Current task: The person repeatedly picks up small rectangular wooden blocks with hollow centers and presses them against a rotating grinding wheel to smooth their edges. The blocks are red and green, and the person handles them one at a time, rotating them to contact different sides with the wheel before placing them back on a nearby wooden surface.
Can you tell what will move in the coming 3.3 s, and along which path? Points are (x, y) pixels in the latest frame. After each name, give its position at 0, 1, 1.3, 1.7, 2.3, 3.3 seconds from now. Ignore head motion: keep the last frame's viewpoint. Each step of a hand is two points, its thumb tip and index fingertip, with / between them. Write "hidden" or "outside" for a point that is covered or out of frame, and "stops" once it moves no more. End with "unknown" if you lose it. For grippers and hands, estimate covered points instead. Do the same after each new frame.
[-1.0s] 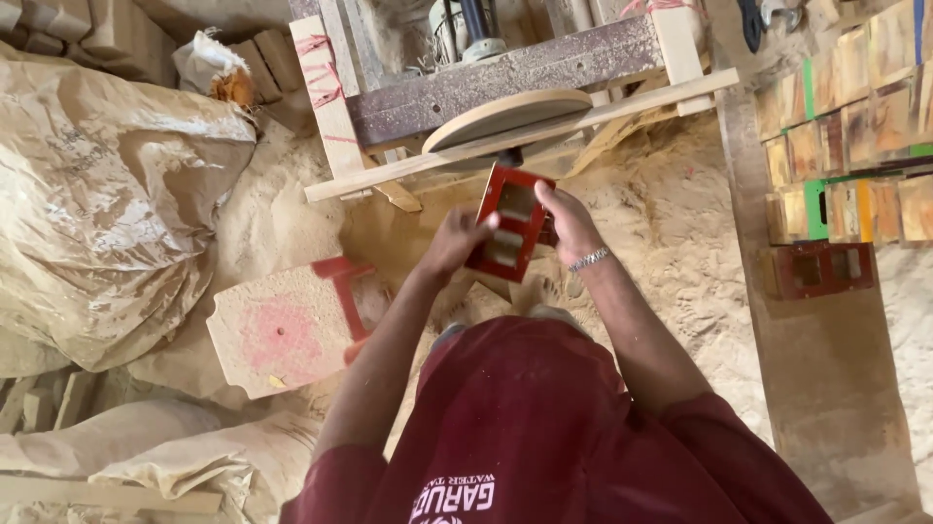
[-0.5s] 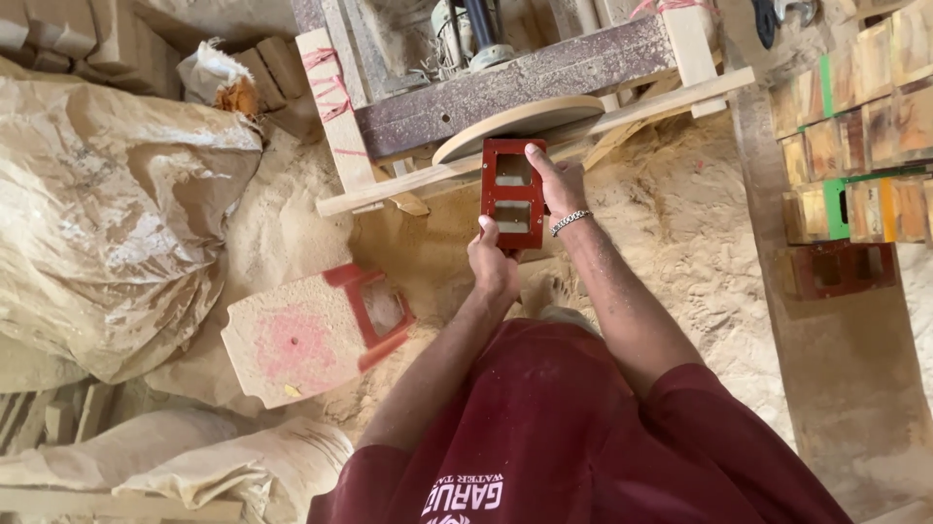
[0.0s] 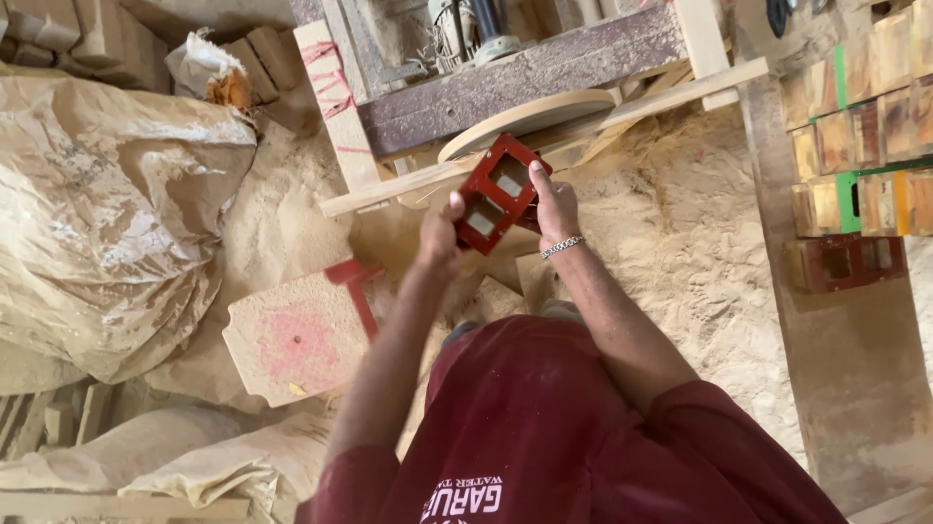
red rectangular block with two openings: (497, 194) (522, 250) (536, 218) (527, 176) (519, 198) (525, 256)
left hand: (458, 196)/(472, 199) (488, 253)/(477, 226) (496, 209)/(497, 221) (473, 182)/(502, 175) (478, 168)/(504, 180) (519, 214)/(513, 206)
right hand: (535, 164)/(529, 190) (565, 237)/(557, 234) (572, 200)/(558, 206) (557, 143)/(551, 157) (557, 186)/(538, 203) (549, 220)/(542, 208)

